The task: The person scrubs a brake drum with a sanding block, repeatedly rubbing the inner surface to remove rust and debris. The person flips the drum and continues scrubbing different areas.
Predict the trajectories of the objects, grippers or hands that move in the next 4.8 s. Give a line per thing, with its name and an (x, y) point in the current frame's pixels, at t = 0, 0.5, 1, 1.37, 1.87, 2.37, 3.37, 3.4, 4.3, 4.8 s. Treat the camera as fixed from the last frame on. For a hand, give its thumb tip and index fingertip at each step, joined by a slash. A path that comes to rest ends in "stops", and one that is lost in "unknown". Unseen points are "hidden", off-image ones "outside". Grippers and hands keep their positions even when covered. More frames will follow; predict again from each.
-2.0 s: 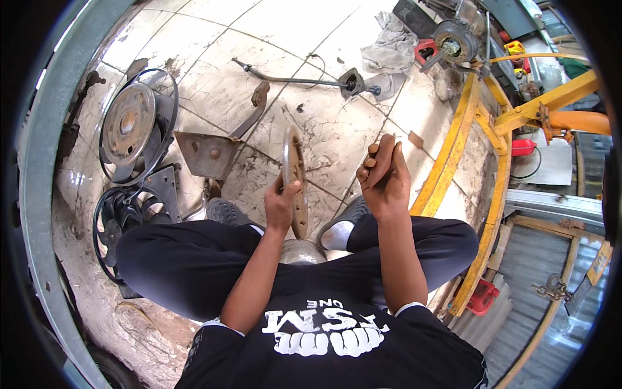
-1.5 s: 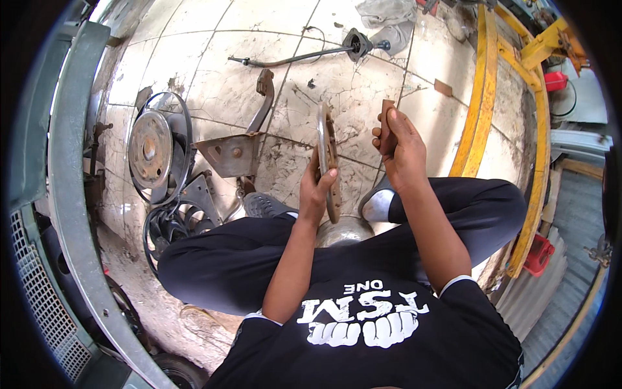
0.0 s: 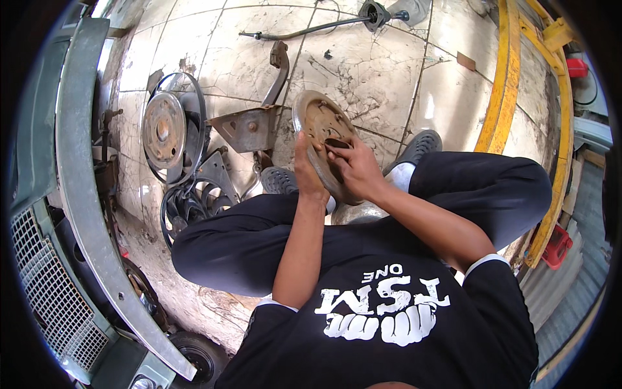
rusty round brake drum plate: (328, 142) (327, 145) (329, 144) (330, 145) (335, 145) (353, 147) (356, 126) (359, 125) (355, 140) (350, 134)
folded brown sandpaper: (336, 145) (334, 149) (335, 153) (340, 141) (366, 113) (407, 97) (390, 83) (384, 88) (363, 137) (355, 133)
left hand: (298, 134)/(322, 131) (294, 139)/(314, 135) (293, 139)/(310, 152) (297, 139)/(314, 147) (317, 136)/(331, 133) (357, 152)/(352, 133) (370, 125)/(360, 118) (371, 125)/(358, 117) (350, 117)/(339, 106) (342, 120)/(351, 110)
right hand: (333, 160)/(327, 149) (331, 164)/(326, 153) (333, 167)/(325, 157) (335, 157)/(329, 147) (369, 104)/(361, 95) (420, 91)/(398, 74) (402, 72)/(394, 69) (391, 76)/(391, 70) (359, 143)/(358, 142) (352, 138)/(351, 133)

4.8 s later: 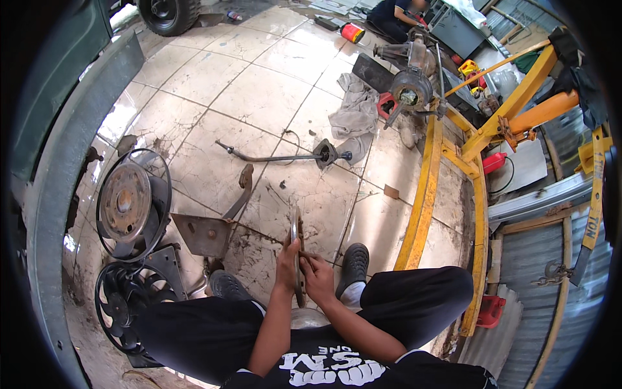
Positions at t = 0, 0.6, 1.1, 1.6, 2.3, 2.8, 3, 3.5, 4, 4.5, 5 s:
left hand: (293, 243)/(299, 236) (295, 243)/(304, 244) (294, 247)/(304, 247) (294, 248)/(304, 249) (291, 249)/(301, 248) (297, 253)/(305, 252) (294, 251)/(304, 249) (285, 250)/(302, 245) (283, 247)/(299, 245) (284, 246)/(300, 243) (286, 255)/(301, 248)
right hand: (302, 259)/(300, 254) (304, 262)/(303, 256) (302, 259)/(300, 255) (301, 259)/(299, 253) (299, 255)/(296, 250) (304, 256)/(300, 251) (302, 263)/(299, 259) (299, 263)/(296, 256) (319, 246)/(306, 245) (307, 250)/(307, 246) (294, 255)/(293, 257)

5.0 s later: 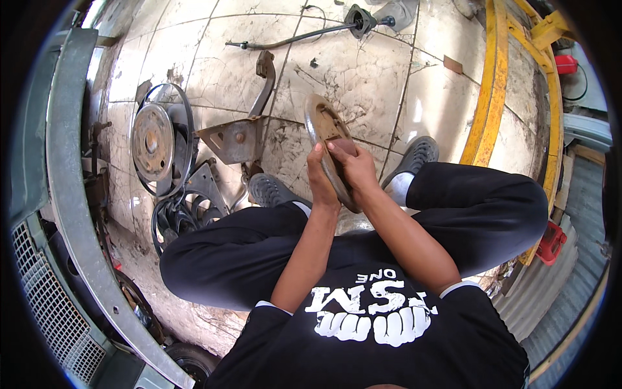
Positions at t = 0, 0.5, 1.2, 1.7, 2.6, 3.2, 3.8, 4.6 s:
folded brown sandpaper: (343, 147) (337, 141) (342, 154) (328, 150) (349, 134) (339, 140) (335, 140) (336, 163)
left hand: (316, 146)/(337, 135) (319, 152)/(336, 141) (318, 158)/(337, 144) (301, 155)/(323, 140) (302, 141)/(323, 130) (304, 143)/(325, 133) (300, 144)/(322, 131) (295, 149)/(322, 141)
right hand: (331, 145)/(333, 146) (330, 140)/(328, 145) (331, 154)/(331, 159) (319, 151)/(321, 155) (334, 134)/(336, 130) (322, 142)/(324, 140) (321, 147)/(323, 144) (322, 163)/(324, 157)

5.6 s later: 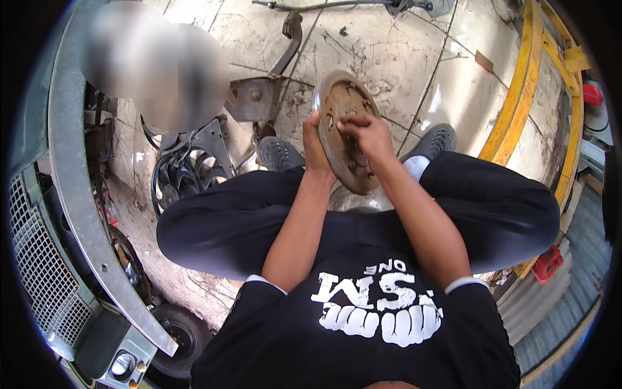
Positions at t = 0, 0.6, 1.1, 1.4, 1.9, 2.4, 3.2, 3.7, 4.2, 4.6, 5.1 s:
folded brown sandpaper: (355, 121) (356, 122) (357, 148) (357, 149) (357, 134) (354, 124) (355, 136) (355, 135) (358, 144) (361, 149) (347, 130)
left hand: (314, 111)/(341, 103) (318, 111)/(348, 105) (314, 117)/(345, 112) (313, 117)/(344, 113) (313, 117)/(345, 114) (312, 115)/(344, 110) (313, 117)/(345, 117) stops
right hand: (340, 127)/(343, 123) (342, 126)/(345, 122) (339, 149)/(344, 145) (338, 141)/(343, 137) (339, 138)/(346, 132) (337, 128)/(341, 124) (336, 141)/(341, 136) (338, 143)/(346, 137) (339, 147)/(344, 142) (341, 150)/(348, 146) (332, 132)/(341, 137)

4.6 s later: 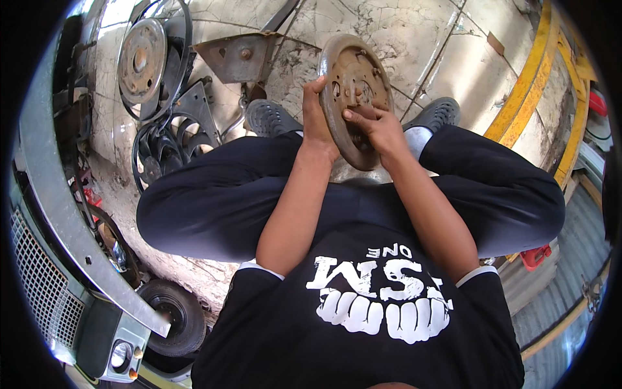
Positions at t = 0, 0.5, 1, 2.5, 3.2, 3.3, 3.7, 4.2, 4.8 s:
folded brown sandpaper: (363, 112) (348, 90) (376, 90) (370, 98) (369, 98) (366, 89) (380, 93) (384, 101) (376, 92)
left hand: (316, 78)/(353, 77) (311, 78)/(350, 73) (325, 77)/(360, 74) (345, 77)/(366, 73) (338, 84)/(363, 76) (337, 81)/(363, 74) (335, 78)/(362, 71) (327, 76)/(354, 78) (347, 74)/(356, 69)
right hand: (341, 111)/(348, 108) (332, 91)/(340, 97) (361, 80)/(366, 81) (358, 91)/(365, 89) (358, 91)/(363, 99) (356, 84)/(360, 90) (381, 80)/(384, 65) (385, 89)/(395, 80) (382, 92)/(378, 92)

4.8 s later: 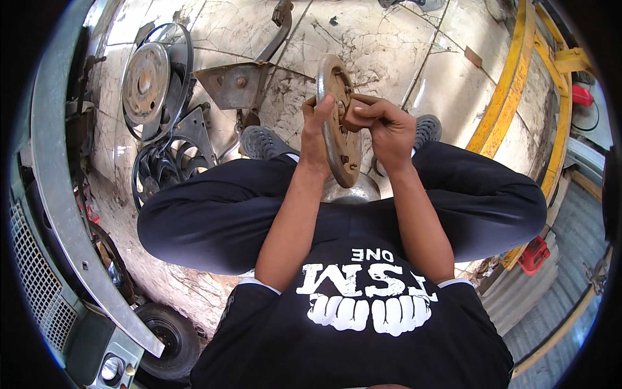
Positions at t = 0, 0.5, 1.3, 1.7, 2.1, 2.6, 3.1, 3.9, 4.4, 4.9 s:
folded brown sandpaper: (356, 114) (356, 112) (352, 115) (350, 115) (345, 113) (345, 106) (344, 102) (343, 116) (343, 126) (345, 109)
left hand: (329, 99)/(338, 94) (350, 109)/(333, 97) (335, 108)/(331, 102) (328, 105)/(341, 100) (329, 107)/(328, 106) (327, 106)/(328, 101) (324, 105)/(330, 100) (319, 103)/(338, 101) (320, 107)/(336, 104) (321, 111)/(333, 108)
right hand: (362, 113)/(358, 113) (363, 109)/(356, 98) (346, 113)/(347, 107) (335, 117)/(339, 109) (334, 119)/(335, 109) (333, 110)/(338, 108) (332, 111)/(340, 106) (329, 119)/(335, 114) (327, 126)/(334, 119) (329, 111)/(336, 107)

